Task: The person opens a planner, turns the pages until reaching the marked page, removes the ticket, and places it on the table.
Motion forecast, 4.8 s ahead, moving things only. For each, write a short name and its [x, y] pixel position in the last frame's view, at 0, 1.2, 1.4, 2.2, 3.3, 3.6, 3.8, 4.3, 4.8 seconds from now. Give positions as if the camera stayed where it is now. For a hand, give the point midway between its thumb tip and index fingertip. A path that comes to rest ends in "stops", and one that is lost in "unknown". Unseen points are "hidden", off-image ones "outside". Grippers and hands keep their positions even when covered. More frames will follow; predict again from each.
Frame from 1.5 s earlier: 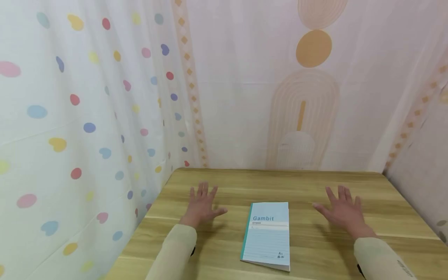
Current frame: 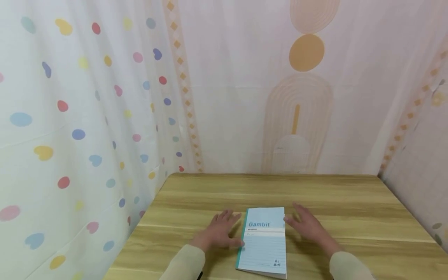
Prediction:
light blue Gambit notebook: [264, 241] [263, 240] [263, 240] [269, 236] [267, 239] [266, 239] [263, 238] [256, 237] [254, 238]
right hand: [278, 208] [271, 213] [271, 213] [271, 200] [243, 193] [246, 204] [248, 215] [253, 227] [258, 228]

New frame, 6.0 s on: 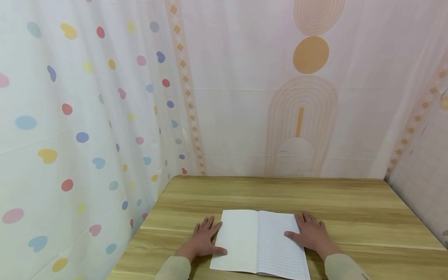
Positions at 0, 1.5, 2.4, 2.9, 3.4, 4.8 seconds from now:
left hand: [214, 235] [214, 235] [210, 226] [213, 232] unknown
right hand: [279, 223] [272, 202] [231, 241] [237, 243] [264, 228] [278, 224]

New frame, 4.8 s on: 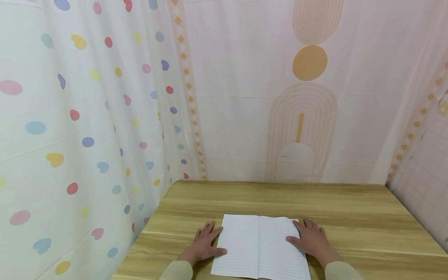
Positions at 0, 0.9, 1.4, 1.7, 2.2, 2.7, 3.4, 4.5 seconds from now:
right hand: [279, 228] [267, 203] [244, 216] [237, 242] [239, 246] [256, 233] [279, 227] [278, 227]

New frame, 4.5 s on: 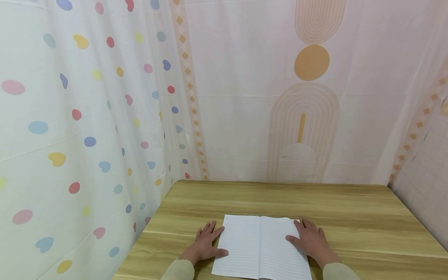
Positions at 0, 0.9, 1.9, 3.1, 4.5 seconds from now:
right hand: [279, 227] [269, 208] [237, 243] [274, 227] [280, 226]

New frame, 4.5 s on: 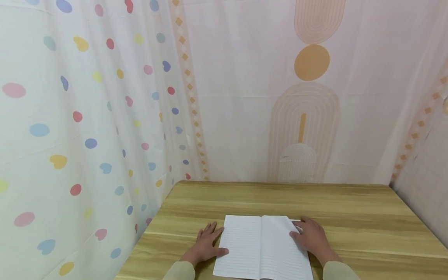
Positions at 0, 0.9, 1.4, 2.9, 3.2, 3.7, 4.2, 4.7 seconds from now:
right hand: [281, 226] [271, 204] [253, 208] [256, 237] [269, 232] [281, 227] unknown

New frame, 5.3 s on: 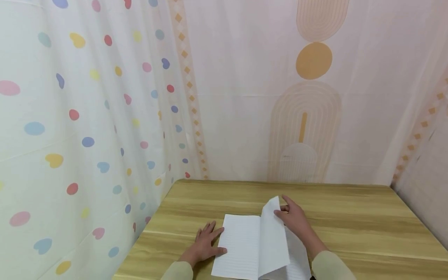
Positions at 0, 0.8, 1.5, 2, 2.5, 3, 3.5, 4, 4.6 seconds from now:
left hand: [215, 237] [213, 228] [216, 237] [216, 238] unknown
right hand: [268, 203] [235, 251] [252, 238] [278, 228] [281, 228] [280, 228] [280, 225] [272, 206] [246, 217]

